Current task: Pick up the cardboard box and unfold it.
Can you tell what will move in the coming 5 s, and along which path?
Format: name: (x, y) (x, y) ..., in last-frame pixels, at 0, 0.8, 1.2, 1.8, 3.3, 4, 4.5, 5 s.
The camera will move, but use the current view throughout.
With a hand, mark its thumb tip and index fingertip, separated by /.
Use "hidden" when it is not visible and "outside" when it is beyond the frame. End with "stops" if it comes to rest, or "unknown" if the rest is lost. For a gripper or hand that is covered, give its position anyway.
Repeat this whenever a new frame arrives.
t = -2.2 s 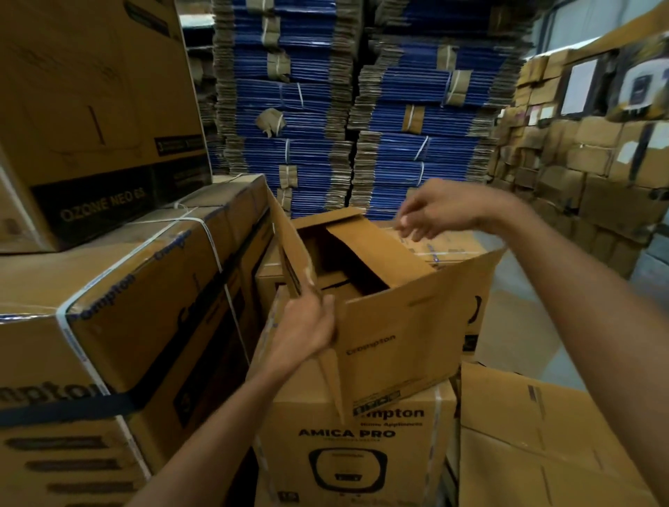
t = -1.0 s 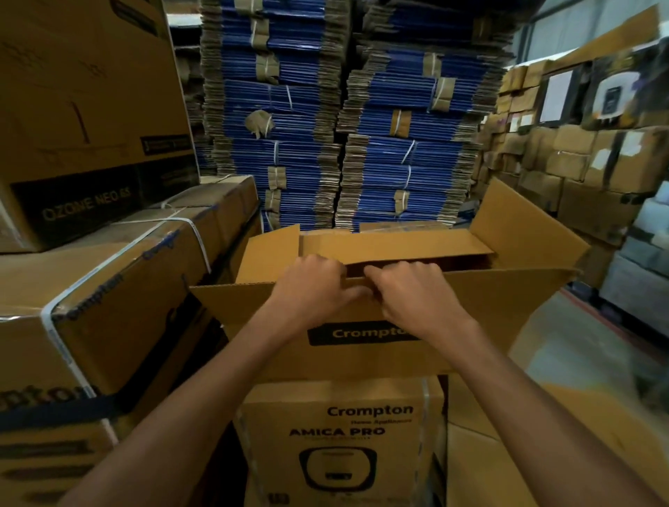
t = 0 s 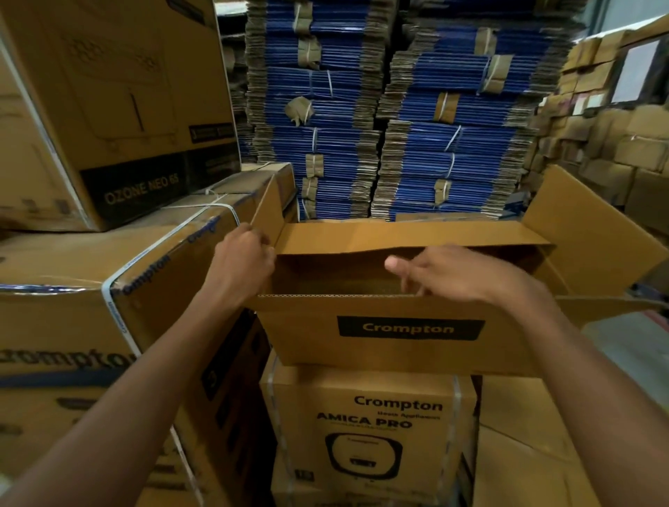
brown Crompton ceiling fan carton: (429, 293) (419, 275) (408, 272) (402, 270) (403, 254) (395, 293) (394, 244) (425, 268)
left hand: (272, 243)/(268, 238) (256, 259)/(265, 234) (268, 244)/(278, 229) (276, 200)/(273, 192) (293, 271)/(268, 260) (279, 293)/(269, 296) unknown
right hand: (382, 266)/(398, 288) (416, 205)/(418, 171) (402, 197)/(406, 168) (433, 194)/(429, 195) (538, 260)/(560, 241) (531, 272)/(543, 283) (522, 220)/(575, 215) (389, 310)/(394, 287)

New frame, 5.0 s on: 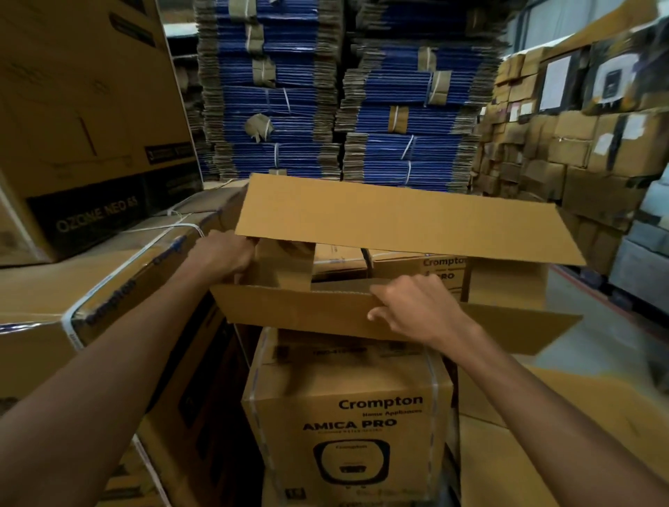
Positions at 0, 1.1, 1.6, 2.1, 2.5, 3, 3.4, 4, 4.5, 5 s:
brown Crompton ceiling fan carton: (392, 267) (389, 210) (383, 213) (373, 209) (367, 214) (389, 203) (374, 246) (371, 244) (350, 277) (365, 335)
left hand: (247, 243)/(238, 264) (263, 204)/(255, 166) (258, 223)/(238, 185) (258, 219)/(241, 188) (256, 212)/(237, 188) (272, 220)/(271, 180) (354, 233)/(361, 239) (355, 288)/(349, 308) (285, 286)/(286, 279) (321, 390)/(324, 390)
right hand: (362, 310)/(365, 287) (387, 284)/(385, 279) (397, 222)/(400, 232) (500, 208)/(515, 207) (451, 203)/(478, 191) (407, 208)/(414, 218) (392, 168)/(397, 182) (377, 183)/(399, 166) (380, 306)/(369, 310) (436, 376)/(431, 378)

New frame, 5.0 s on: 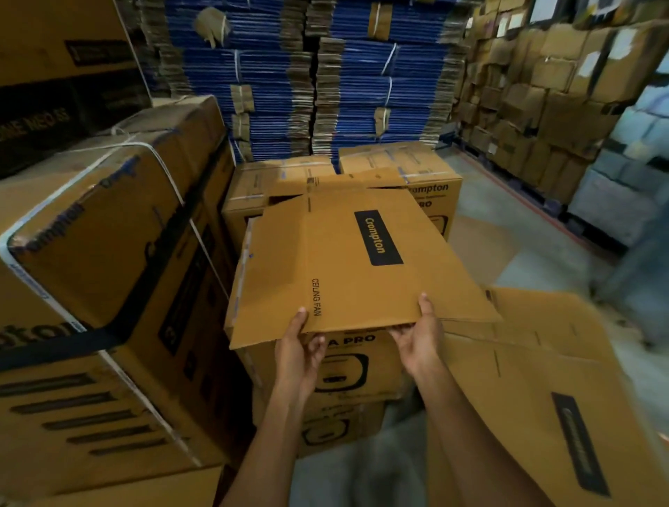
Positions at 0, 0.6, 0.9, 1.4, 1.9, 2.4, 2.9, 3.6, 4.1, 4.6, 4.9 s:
brown Crompton ceiling fan carton: (350, 256) (405, 275) (503, 299) (583, 411) (565, 420) (562, 423) (554, 391) stops
left hand: (306, 312)/(309, 312) (369, 341)/(365, 333) (491, 379)/(472, 363) (593, 494)/(578, 481) outside outside outside outside outside outside unknown
right hand: (418, 293)/(412, 297) (496, 332)/(484, 331) (648, 395)/(624, 392) outside outside outside (425, 476)/(420, 472) outside outside outside outside

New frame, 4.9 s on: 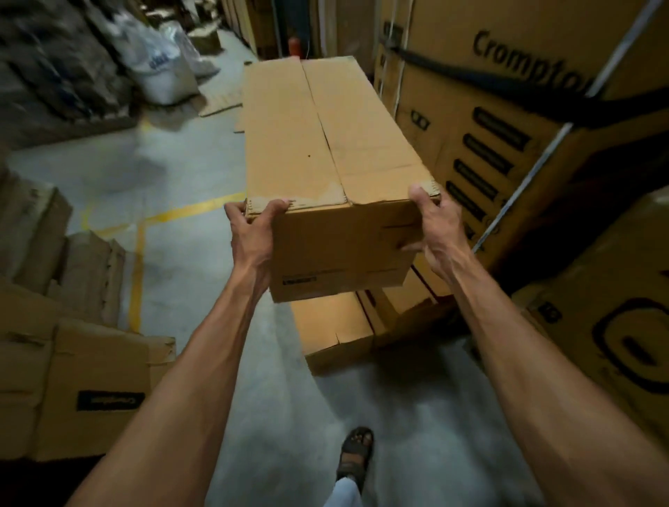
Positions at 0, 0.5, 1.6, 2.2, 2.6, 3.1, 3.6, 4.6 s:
brown Crompton carton with scuffed flaps: (329, 183) (623, 53) outside outside outside outside outside outside

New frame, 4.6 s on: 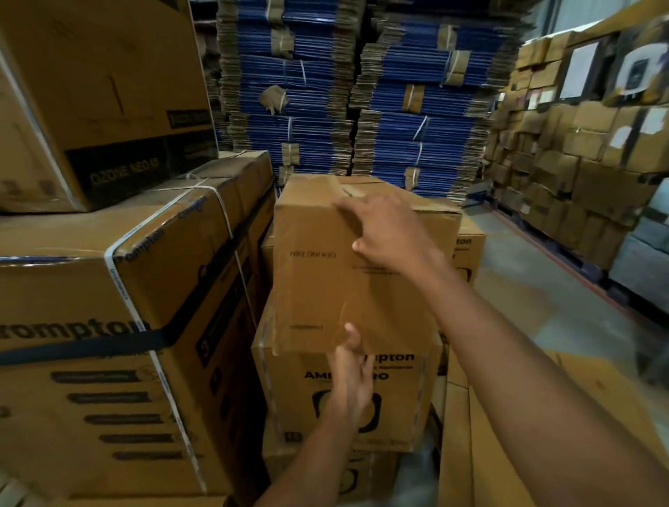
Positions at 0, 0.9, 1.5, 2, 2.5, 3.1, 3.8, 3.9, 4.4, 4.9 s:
brown Crompton carton with scuffed flaps: (361, 261) (348, 272) (350, 274) (350, 277) (347, 274) (349, 271) (342, 270) (343, 273) (346, 275) (346, 268)
left hand: (360, 324)/(359, 322) (342, 247)/(342, 243) (348, 251)/(339, 242) (347, 249)/(340, 236) (364, 246)/(353, 233) (398, 258)/(382, 240) (395, 223)/(382, 198) (405, 255)/(389, 241) (357, 269)/(356, 270) (290, 215)/(289, 206)
right hand: (352, 235)/(331, 192) (348, 263)/(351, 252) (352, 255)/(343, 243) (362, 241)/(356, 231) (376, 222)/(361, 219) (386, 201)/(372, 204) (386, 187)/(385, 219) (385, 223)/(381, 240) (357, 306)/(362, 272) (377, 292)/(381, 272)

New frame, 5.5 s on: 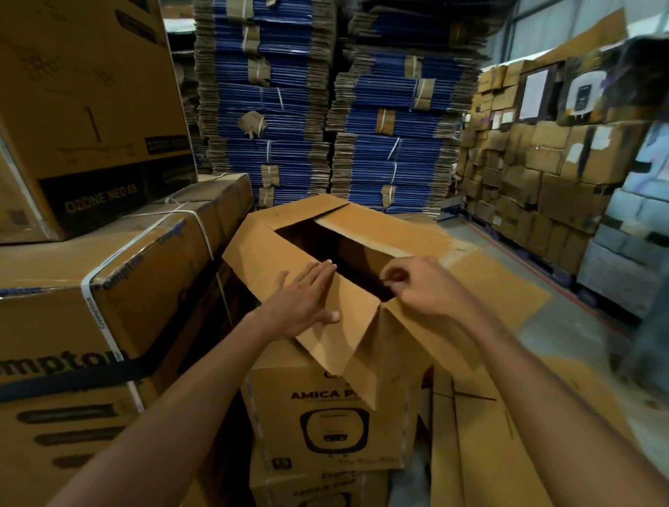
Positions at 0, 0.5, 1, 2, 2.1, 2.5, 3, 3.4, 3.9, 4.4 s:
brown Crompton carton with scuffed flaps: (350, 287) (378, 294) (387, 294) (399, 308) (399, 306) (400, 320) (384, 316) (385, 311) (376, 292) (376, 297)
left hand: (342, 311)/(335, 262) (339, 292)/(331, 270) (372, 295)/(343, 307) (278, 290)/(237, 266) (276, 290)/(235, 265) (273, 304)/(227, 274) (270, 313)/(221, 279) (272, 302)/(226, 273) (262, 269)/(238, 266) (253, 362)/(244, 345)
right hand: (392, 290)/(380, 280) (465, 305)/(459, 293) (373, 307)/(375, 291) (368, 288)/(385, 303) (369, 295)/(382, 304) (361, 247)/(373, 217) (364, 234)/(368, 193) (368, 250)/(369, 210) (415, 272)/(412, 266) (567, 332)/(537, 334)

